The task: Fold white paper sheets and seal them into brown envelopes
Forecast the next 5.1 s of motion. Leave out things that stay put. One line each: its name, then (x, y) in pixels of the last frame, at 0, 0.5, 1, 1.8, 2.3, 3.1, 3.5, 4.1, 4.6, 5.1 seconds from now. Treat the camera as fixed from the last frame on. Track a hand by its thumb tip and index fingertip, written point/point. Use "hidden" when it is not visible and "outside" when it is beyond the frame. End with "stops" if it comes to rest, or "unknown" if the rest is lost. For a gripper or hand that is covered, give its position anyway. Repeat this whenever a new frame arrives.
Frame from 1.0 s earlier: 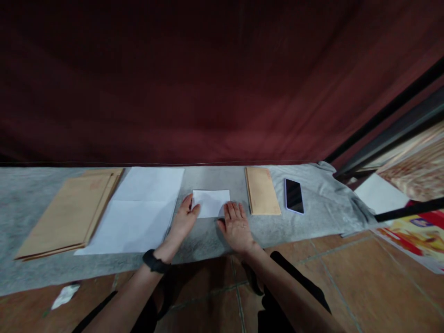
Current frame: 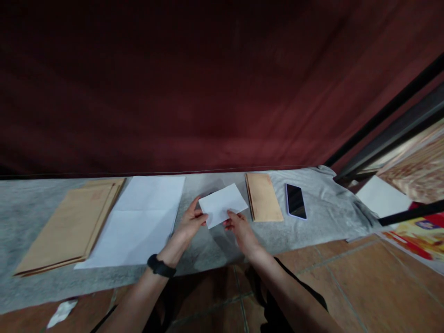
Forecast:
folded white paper: (223, 204) (219, 216) stops
left hand: (210, 217)/(202, 199) (201, 220)/(198, 197) (219, 237)/(222, 217) (214, 234)/(205, 218) (220, 224)/(219, 208) (216, 224)/(206, 207) (210, 226)/(208, 208) (212, 221)/(203, 206) (217, 226)/(214, 209) (226, 250)/(227, 227)
right hand: (228, 211)/(226, 215) (238, 218)/(236, 208) (220, 233)/(219, 218) (232, 233)/(235, 217) (220, 221)/(221, 208) (226, 221)/(230, 205) (212, 229)/(210, 215) (222, 219)/(228, 203) (225, 219)/(231, 203) (229, 218)/(232, 204)

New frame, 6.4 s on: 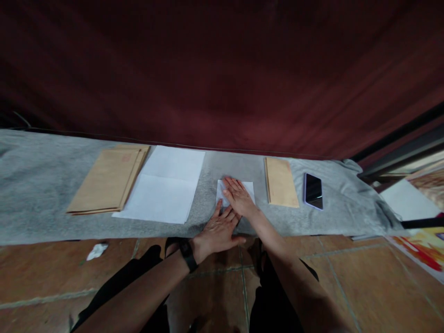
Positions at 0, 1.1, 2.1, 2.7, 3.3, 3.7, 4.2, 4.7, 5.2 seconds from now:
left hand: (246, 240)/(245, 214) (240, 216)/(240, 201) (249, 198)/(253, 186) (243, 192)/(244, 181) (235, 196)/(232, 182) (233, 198)/(225, 182) (231, 199)/(224, 183) (241, 221)/(240, 202) (243, 231)/(243, 206)
right hand: (223, 193)/(222, 182) (242, 213)/(241, 197) (238, 221)/(243, 206) (244, 216)/(244, 204) (240, 199)/(245, 186) (242, 199)/(250, 185) (242, 199)/(250, 186) (242, 200)/(250, 186) (245, 201)/(251, 187)

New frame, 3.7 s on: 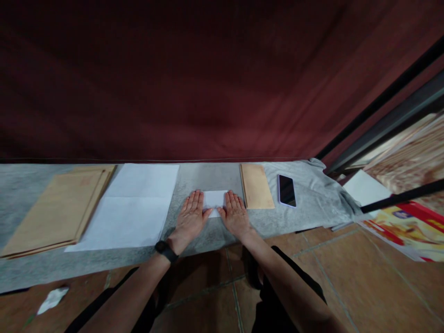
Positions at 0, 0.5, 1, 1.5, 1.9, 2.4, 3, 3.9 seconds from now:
left hand: (210, 209)/(201, 194) (207, 210)/(200, 196) (219, 232)/(217, 212) (221, 242)/(220, 216) (221, 244)/(218, 218) (220, 244)/(216, 218) (209, 236)/(197, 214) (208, 212)/(206, 198)
right hand: (219, 209)/(227, 194) (220, 209)/(227, 194) (220, 210)/(227, 194) (223, 210)/(228, 196) (227, 211)/(228, 197) (214, 229)/(216, 212) (224, 226)/(232, 209) (211, 208)/(216, 196)

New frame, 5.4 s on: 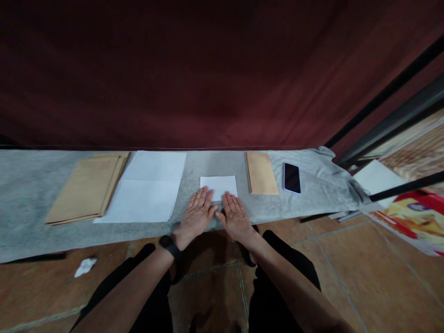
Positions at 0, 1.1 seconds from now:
left hand: (214, 208)/(211, 192) (223, 216)/(222, 199)
right hand: (217, 213)/(223, 197) (220, 204)/(221, 193)

